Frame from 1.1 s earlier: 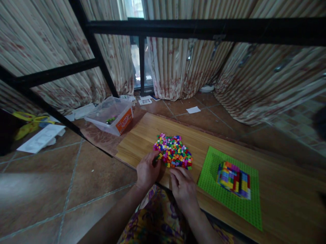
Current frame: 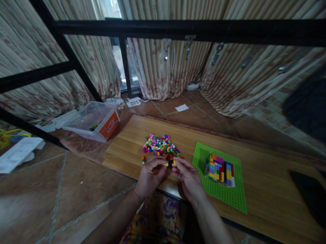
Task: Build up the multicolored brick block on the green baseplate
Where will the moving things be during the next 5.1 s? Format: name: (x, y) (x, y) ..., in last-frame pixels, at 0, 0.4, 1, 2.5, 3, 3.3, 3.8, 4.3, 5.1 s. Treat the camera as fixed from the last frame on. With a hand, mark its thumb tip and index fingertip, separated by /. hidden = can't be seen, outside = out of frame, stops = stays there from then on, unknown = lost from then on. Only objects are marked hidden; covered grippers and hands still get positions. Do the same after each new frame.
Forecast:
small yellow brick: (174, 163) (190, 177) hidden hidden hidden hidden hidden hidden hidden
small yellow brick: (166, 165) hidden hidden hidden hidden hidden (223, 188) (240, 167) (225, 161)
left hand: (166, 166)/(168, 165) (171, 168)/(179, 166) (173, 169)/(178, 165) (173, 169)/(176, 165) (173, 169)/(177, 165) (172, 168)/(176, 165) (219, 190)/(226, 182) (221, 167)/(226, 158) (223, 159)/(227, 161)
right hand: (176, 161)/(175, 160) (190, 177)/(188, 174) (241, 169)/(236, 166) (228, 155)/(222, 151) (223, 156)/(220, 150) (229, 156)/(226, 151) (227, 197)/(217, 185) (246, 170)/(238, 168) (231, 163)/(225, 163)

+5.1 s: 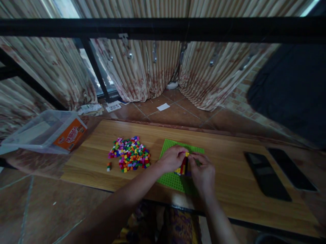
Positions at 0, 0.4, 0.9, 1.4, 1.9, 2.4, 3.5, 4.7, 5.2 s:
left hand: (185, 153)/(190, 155) (187, 152)/(190, 155) (187, 153)/(190, 155) (184, 152)/(187, 154) (183, 153)/(187, 155) (124, 188)/(129, 179) (136, 197)/(138, 204) (130, 179)/(133, 178) (130, 178)/(134, 177)
right hand: (191, 156)/(188, 157) (191, 157)/(188, 157) (191, 159)/(188, 158) (206, 177)/(200, 173) (209, 207)/(203, 198) (149, 186)/(146, 182) (138, 200)/(135, 199) (146, 171)/(143, 168) (149, 164)/(148, 163)

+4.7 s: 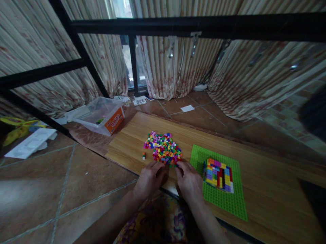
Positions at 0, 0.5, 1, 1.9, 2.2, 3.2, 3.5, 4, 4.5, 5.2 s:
small pinkish-red brick: hidden (179, 160) (194, 169) (227, 164) (225, 164) hidden hidden hidden hidden hidden
small lime green brick: hidden hidden hidden hidden hidden hidden hidden hidden (214, 179) (227, 169)
left hand: (163, 171)/(166, 170) (163, 170)/(166, 170) (162, 170)/(166, 170) (185, 164)/(187, 164) (207, 161)/(210, 160) (172, 183)/(177, 175) (160, 180)/(165, 176) (161, 177)/(166, 176) (161, 175)/(166, 173) (163, 173)/(166, 171)
right hand: (179, 168)/(175, 164) (181, 162)/(179, 160) (194, 171)/(194, 170) (232, 163)/(224, 164) (229, 164)/(221, 165) (254, 180)/(244, 177) (184, 176)/(178, 172) (177, 165)/(171, 166) (217, 183)/(213, 179) (228, 169)/(226, 168)

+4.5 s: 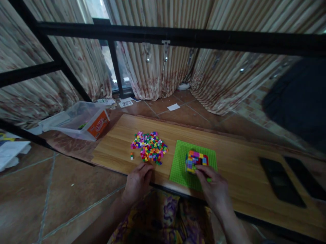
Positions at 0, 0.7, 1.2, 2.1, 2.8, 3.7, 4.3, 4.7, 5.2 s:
small lime green brick: (195, 167) (205, 158) hidden hidden hidden hidden hidden hidden hidden
small purple brick: hidden hidden hidden hidden hidden (153, 139) (213, 152) (209, 156) (205, 154)
left hand: (150, 172)/(154, 170) (151, 170)/(154, 168) (151, 170)/(154, 168) (150, 171)/(154, 171) (134, 148)/(133, 139) (142, 137)/(144, 132) (141, 139)/(142, 134) stops
right hand: (197, 170)/(194, 168) (206, 158)/(205, 157) (207, 151)/(203, 153) (209, 153)/(204, 154) (157, 133)/(152, 133) (154, 139)/(152, 140) (212, 151)/(212, 151) (210, 155)/(207, 155) (207, 152)/(204, 154)

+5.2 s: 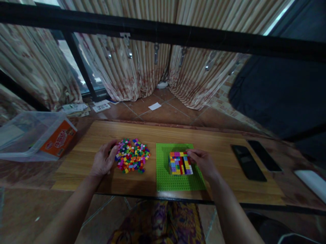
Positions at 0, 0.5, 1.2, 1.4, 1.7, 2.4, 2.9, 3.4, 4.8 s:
left hand: (117, 147)/(117, 142) (117, 147)/(117, 142) (172, 201)/(166, 169) (176, 198)/(174, 171) (165, 183)/(168, 162) (170, 186)/(173, 162) (161, 192)/(166, 177) (109, 180)/(107, 171) (114, 170)/(118, 166)
right hand: (187, 151)/(185, 152) (184, 152)/(182, 152) (181, 154)/(181, 155) (182, 154)/(181, 156) (195, 152)/(190, 153) (166, 155)/(171, 144) (169, 157)/(171, 148) (168, 154)/(171, 146) (144, 175)/(144, 169)

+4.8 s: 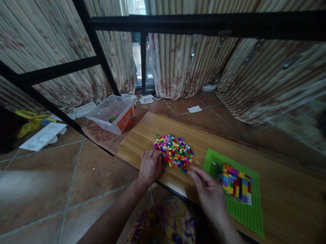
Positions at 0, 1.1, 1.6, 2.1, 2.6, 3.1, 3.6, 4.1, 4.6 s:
small light green brick: (193, 171) (258, 190) (253, 183) (253, 182) (254, 179) (254, 178) hidden hidden hidden
left hand: (160, 157)/(163, 155) (216, 173)/(220, 165) (240, 171)/(246, 168) (246, 175)/(248, 176) (246, 175)/(249, 177) (248, 177)/(249, 178) (243, 170)/(244, 165) (189, 175)/(191, 174) (185, 177)/(189, 175)
right hand: (193, 175)/(190, 169) (262, 194)/(259, 191) (253, 184)/(252, 183) (256, 184)/(254, 182) (258, 180)/(255, 180) (256, 180)/(251, 180) (287, 197)/(274, 196) (245, 194)/(237, 190) (191, 145)/(188, 145)

